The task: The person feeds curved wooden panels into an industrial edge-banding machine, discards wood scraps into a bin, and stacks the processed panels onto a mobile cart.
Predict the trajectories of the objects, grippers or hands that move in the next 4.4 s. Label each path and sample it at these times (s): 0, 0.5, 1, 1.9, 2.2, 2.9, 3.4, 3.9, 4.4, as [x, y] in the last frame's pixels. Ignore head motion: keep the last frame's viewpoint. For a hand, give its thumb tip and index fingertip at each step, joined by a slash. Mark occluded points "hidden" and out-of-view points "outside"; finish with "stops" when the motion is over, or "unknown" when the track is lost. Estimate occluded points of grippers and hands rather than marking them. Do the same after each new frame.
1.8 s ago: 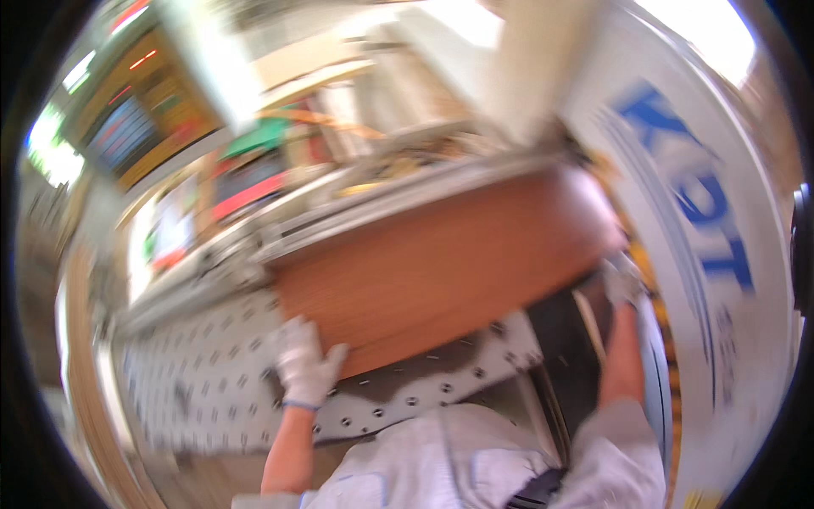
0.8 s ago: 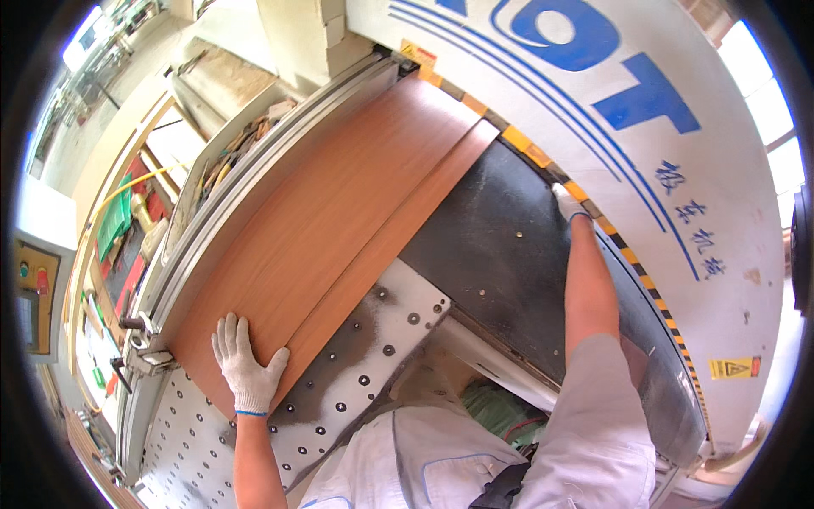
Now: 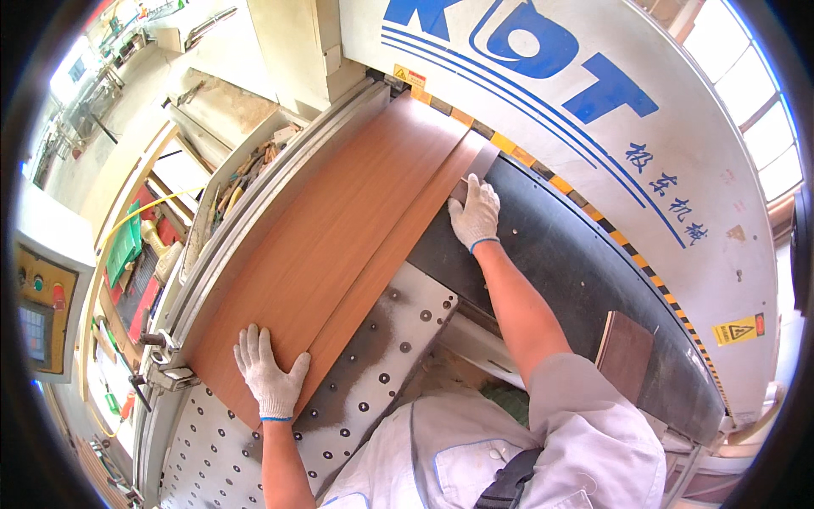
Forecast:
pair of reddish-brown wooden panels: [337, 248] [331, 239] [327, 254] [331, 260] [326, 258] [322, 237] [320, 244] stops
left hand: [300, 358]/[264, 332] [298, 352]/[261, 329] [117, 262]/[90, 265] [331, 374]/[272, 345] [313, 401]/[246, 386] [305, 398]/[251, 385] [267, 454]/[242, 451] [263, 449]/[241, 446] [264, 448]/[243, 446]
right hand: [452, 203]/[473, 177] [455, 195]/[467, 174] [455, 197]/[459, 177] [458, 192]/[465, 169] [461, 187]/[469, 165] [299, 319]/[290, 268] [280, 387]/[256, 333] [268, 399]/[244, 343] [266, 396]/[244, 343]

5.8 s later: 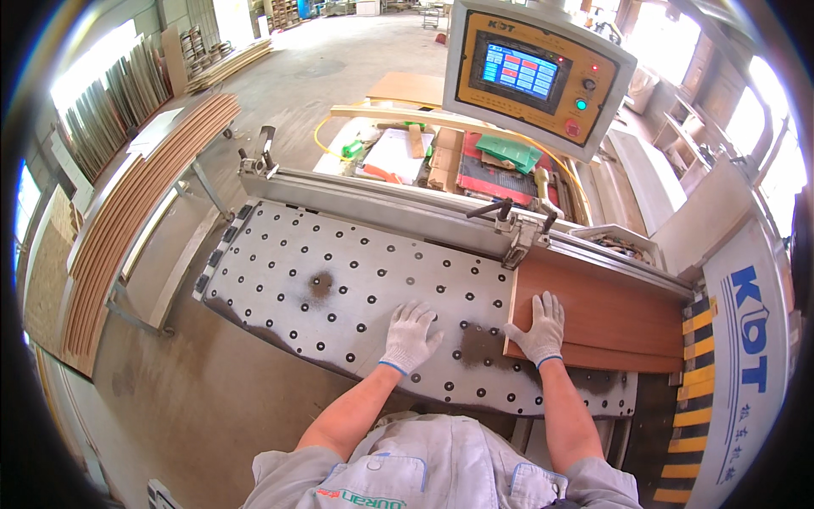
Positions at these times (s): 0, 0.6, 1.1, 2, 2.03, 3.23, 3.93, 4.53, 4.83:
pair of reddish-brown wooden panels: [604, 314] [604, 313] [605, 316] [618, 334] [619, 338] [339, 302] [349, 278] stops
narrow dark brown wood block: [674, 379] [674, 379] [674, 379] [674, 379] [674, 379] [674, 379] [674, 379] [677, 395] [678, 401]
left hand: [439, 333]/[431, 316] [439, 332]/[431, 313] [438, 331]/[431, 313] [472, 398]/[478, 399] [475, 402]/[480, 404] [203, 288]/[206, 282] [500, 339]/[505, 308] [642, 348]/[648, 329] [680, 340]/[683, 322]
right hand: [508, 328]/[539, 297] [508, 328]/[537, 297] [504, 331]/[535, 296] [502, 343]/[528, 308] [504, 350]/[529, 314] [441, 389]/[458, 343] [582, 371]/[604, 362] [675, 364]/[680, 367] [675, 415]/[675, 424]

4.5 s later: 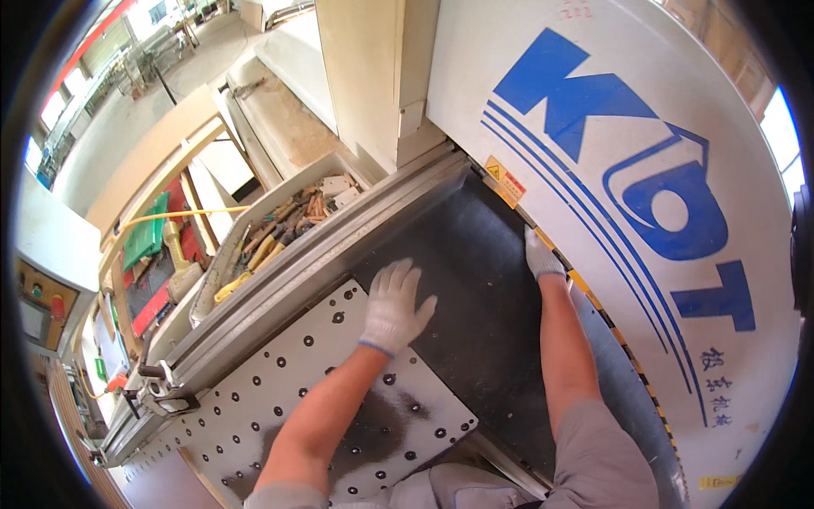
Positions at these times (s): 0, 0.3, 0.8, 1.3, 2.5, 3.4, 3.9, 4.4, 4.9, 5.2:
wide reddish-brown wooden panel: hidden hidden hidden hidden [354, 390] [346, 356] [345, 359] [324, 336] [356, 340] [351, 344]
narrow dark brown wood block: [557, 282] [565, 264] hidden hidden [603, 405] stops
thin wooden offcut strip: hidden hidden hidden [529, 238] [605, 320] [605, 320] [605, 320] [605, 320] [586, 298] [565, 298]
left hand: [427, 300]/[414, 270] [495, 212]/[479, 185] [487, 172]/[494, 163] [500, 207]/[490, 197] [269, 419]/[256, 418] [267, 361]/[255, 368] [262, 364]/[253, 373] [317, 397]/[293, 378] [349, 417]/[332, 380] [351, 418]/[332, 380]
right hand: [521, 226]/[535, 215] [577, 285]/[587, 283] [559, 247]/[571, 239] [538, 274]/[553, 262] [403, 440]/[392, 404] [417, 385]/[403, 335] [409, 393]/[397, 341] [379, 400]/[365, 342] [586, 323]/[596, 315] [570, 333]/[583, 318]

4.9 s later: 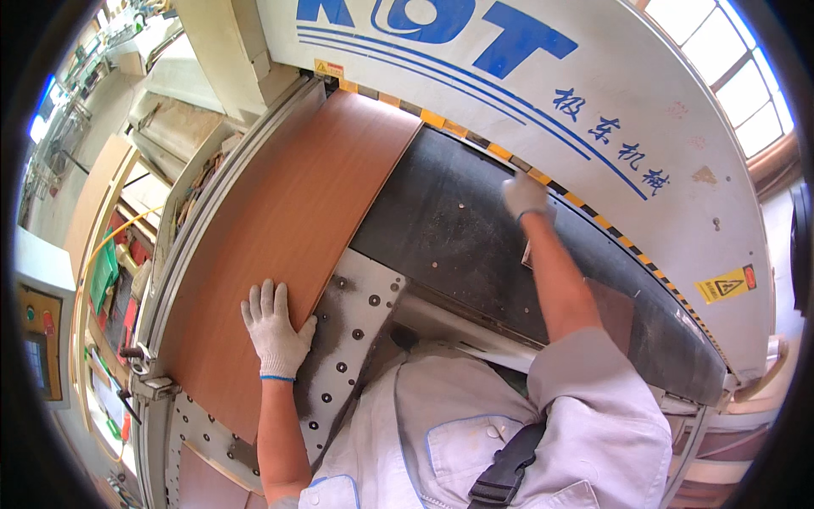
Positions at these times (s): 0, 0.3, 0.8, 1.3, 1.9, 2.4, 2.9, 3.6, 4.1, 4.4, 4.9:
wide reddish-brown wooden panel: [290, 242] [287, 247] [284, 238] [282, 240] [287, 233] [293, 230] [295, 226] [292, 226] [294, 232] [280, 242] [276, 255]
narrow dark brown wood block: [528, 255] [528, 255] [528, 255] [528, 255] [528, 255] [528, 255] [528, 255] [549, 230] [443, 141] [432, 142] [439, 146]
thin wooden offcut strip: [496, 158] [474, 162] [435, 169] [436, 174] [423, 143] [426, 140] [419, 141] stops
left hand: [308, 322]/[281, 285] [310, 322]/[280, 285] [313, 318]/[283, 282] [315, 319]/[285, 284] [315, 322]/[286, 284] [311, 318]/[283, 282] [304, 319]/[277, 284] [310, 318]/[282, 284] [315, 320]/[285, 286] [314, 321]/[285, 288] [112, 301]/[92, 298]
right hand: [509, 183]/[518, 176] [495, 195]/[504, 180] [427, 226]/[434, 206] [443, 222]/[450, 206] [407, 176]/[418, 150] [410, 163]/[415, 147] [400, 163]/[405, 151] [523, 248]/[538, 237] [427, 152]/[440, 140] [426, 156]/[426, 146] [425, 166]/[429, 159]

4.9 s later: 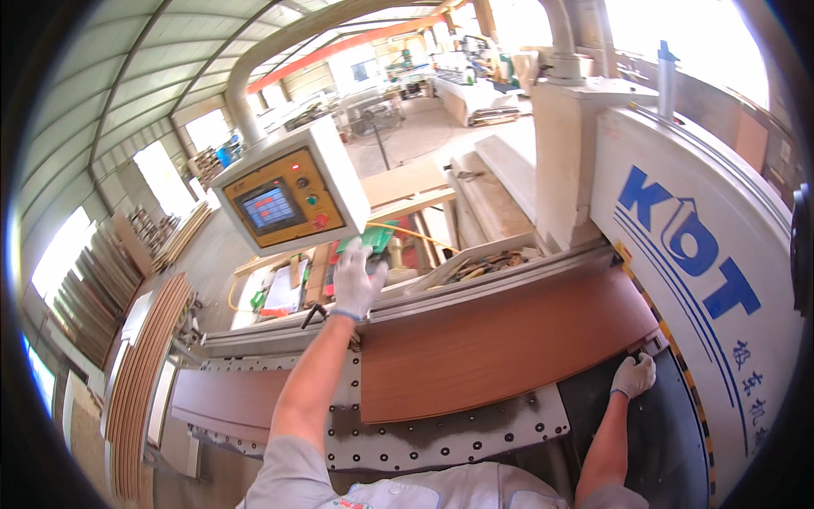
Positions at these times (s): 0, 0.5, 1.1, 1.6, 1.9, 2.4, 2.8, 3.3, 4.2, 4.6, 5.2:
left hand: [382, 266]/[367, 249] [327, 224]/[313, 210] [422, 420]/[400, 378] [426, 420]/[401, 378] [409, 421]/[379, 384] [401, 421]/[367, 393] [400, 422]/[366, 393] unknown
right hand: [635, 359]/[640, 356] [627, 358]/[625, 360] [640, 363]/[642, 362] [636, 361]/[641, 360] [584, 350]/[608, 333] unknown

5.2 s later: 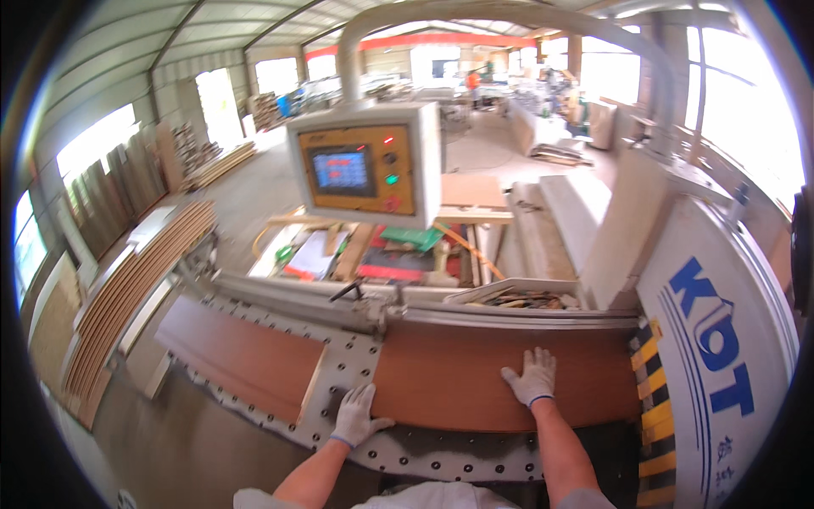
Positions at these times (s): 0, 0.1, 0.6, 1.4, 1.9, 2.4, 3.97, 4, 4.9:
wide reddish-brown wooden panel: [511, 378] [513, 374] [494, 374] [492, 374] [491, 392] [477, 445] [228, 342] [264, 364] [240, 352]
left hand: [393, 422]/[371, 385] [396, 419]/[375, 383] [399, 419]/[375, 383] [399, 415]/[365, 393] [398, 432]/[364, 414] [378, 497]/[381, 483] [161, 324]/[160, 330] [161, 321]/[160, 325] [173, 317]/[178, 325]
right hand: [504, 371]/[529, 351] [510, 370]/[532, 352] [515, 368]/[533, 351] [515, 365]/[531, 348] [516, 375]/[533, 356] [506, 429]/[523, 403] [338, 376]/[360, 387] [338, 378]/[361, 390] [323, 379]/[350, 391]

